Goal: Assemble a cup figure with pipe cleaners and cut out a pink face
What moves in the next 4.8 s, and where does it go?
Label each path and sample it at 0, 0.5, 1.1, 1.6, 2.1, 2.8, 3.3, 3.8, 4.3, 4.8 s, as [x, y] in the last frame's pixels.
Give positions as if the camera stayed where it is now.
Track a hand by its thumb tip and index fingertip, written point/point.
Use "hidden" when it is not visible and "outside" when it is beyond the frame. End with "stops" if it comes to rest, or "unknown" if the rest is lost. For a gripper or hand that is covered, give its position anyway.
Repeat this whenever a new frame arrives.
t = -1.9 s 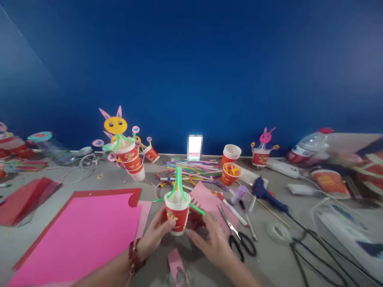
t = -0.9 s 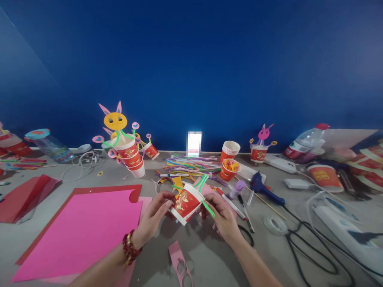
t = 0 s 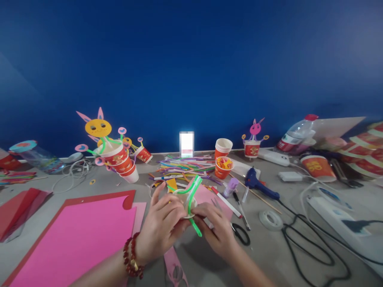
red paper cup with green pipe cleaners: [187, 208] [185, 212] [184, 213] [184, 213] [183, 213] [181, 211] [181, 210] [180, 210] stops
left hand: [186, 217]/[187, 220] [184, 221]/[185, 226] [183, 221]/[187, 226] [182, 222]/[186, 226] [179, 220]/[184, 226] [177, 218]/[182, 223] [179, 219]/[181, 224] [176, 217]/[182, 223] stops
right hand: [196, 217]/[190, 216] [195, 222]/[186, 217] [191, 222]/[190, 223] [191, 222]/[191, 222] [188, 224]/[188, 223] [188, 224]/[186, 220] [187, 220]/[186, 219] [191, 221]/[188, 209] [261, 189]/[258, 181] [259, 187]/[255, 181]

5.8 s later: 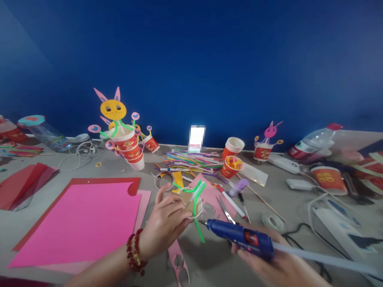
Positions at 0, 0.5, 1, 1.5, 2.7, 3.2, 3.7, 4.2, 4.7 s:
blue hot glue gun: [250, 210] [238, 234] [238, 235] [240, 237] [271, 191] [263, 192] stops

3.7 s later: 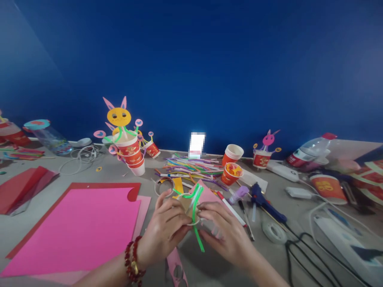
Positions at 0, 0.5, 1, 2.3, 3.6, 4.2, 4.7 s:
red paper cup with green pipe cleaners: [189, 211] [191, 212] [194, 214] [194, 215] [194, 218] [195, 218] [189, 216]
left hand: [190, 220]/[195, 226] [190, 222]/[196, 227] [191, 222]/[197, 227] [190, 227]/[198, 233] [192, 229]/[197, 237] [189, 229]/[193, 233] [184, 215]/[184, 219]
right hand: [202, 228]/[196, 217] [199, 226]/[199, 225] [203, 229]/[201, 229] [206, 236]/[201, 229] [207, 241]/[200, 231] [214, 233]/[208, 225] [220, 213]/[217, 215]

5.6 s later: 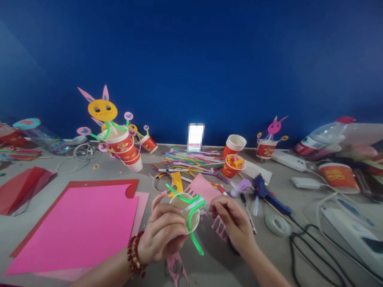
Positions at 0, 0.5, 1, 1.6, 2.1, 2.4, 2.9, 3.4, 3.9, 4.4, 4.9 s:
red paper cup with green pipe cleaners: [187, 214] [186, 213] [186, 213] [186, 213] [187, 214] [189, 216] [190, 217] [190, 217] [190, 218] [194, 222] [200, 231]
left hand: [183, 229]/[187, 232] [182, 229]/[186, 233] [182, 227]/[186, 233] [181, 227]/[186, 233] [183, 228]/[187, 234] [185, 228]/[188, 234] [187, 230]/[190, 237] [187, 230]/[192, 236] [186, 231]/[191, 237] [186, 234]/[192, 242] [193, 248]/[199, 253]
right hand: [218, 204]/[213, 212] [214, 206]/[217, 221] [214, 200]/[218, 216] [210, 203]/[206, 204] [210, 225]/[205, 225] [198, 234]/[192, 228] [199, 236]/[196, 234] [201, 237]/[197, 234] [204, 238]/[201, 222] [207, 230]/[201, 203] [214, 219]/[198, 205]

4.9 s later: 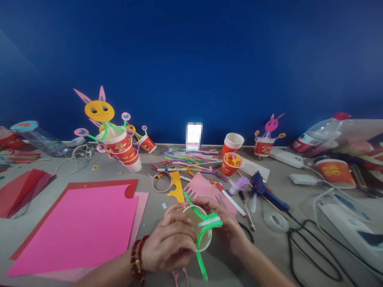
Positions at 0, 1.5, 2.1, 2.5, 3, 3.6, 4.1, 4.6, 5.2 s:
red paper cup with green pipe cleaners: [198, 228] [204, 234] [202, 233] [203, 235] [203, 236] [203, 234] [201, 235] stops
left hand: [191, 245]/[197, 250] [196, 253]/[203, 252] [195, 254]/[201, 252] [195, 256]/[202, 254] [196, 257]/[203, 255] [194, 253]/[200, 252] [196, 252]/[195, 231] [201, 262]/[194, 221] [201, 266]/[197, 220]
right hand: [212, 216]/[196, 203] [208, 214]/[204, 211] [208, 222]/[202, 210] [210, 224]/[203, 212] [209, 224]/[203, 214] [204, 225]/[203, 212] [205, 228]/[203, 212] [204, 226]/[202, 214] [201, 228]/[200, 214]

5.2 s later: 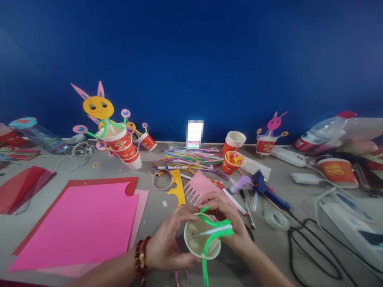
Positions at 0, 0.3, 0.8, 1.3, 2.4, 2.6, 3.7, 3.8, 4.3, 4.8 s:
red paper cup with green pipe cleaners: [202, 237] [201, 238] [191, 226] [190, 222] [187, 226] [186, 227] [187, 224] [187, 225] [184, 225] [188, 233]
left hand: [202, 265]/[198, 219] [199, 267]/[194, 221] [193, 253]/[183, 214] [191, 245]/[184, 208] [188, 260]/[187, 219] [187, 261]/[186, 219] [188, 259]/[184, 214] [189, 259]/[185, 215] [186, 256]/[183, 214] [188, 276]/[188, 223]
right hand: [203, 226]/[202, 212] [200, 226]/[199, 213] [214, 231]/[210, 223] [209, 238]/[199, 234] [202, 241]/[195, 242] [203, 241]/[195, 242] [201, 240]/[197, 245] [200, 240]/[197, 245] [206, 240]/[198, 238] [210, 226]/[200, 217]

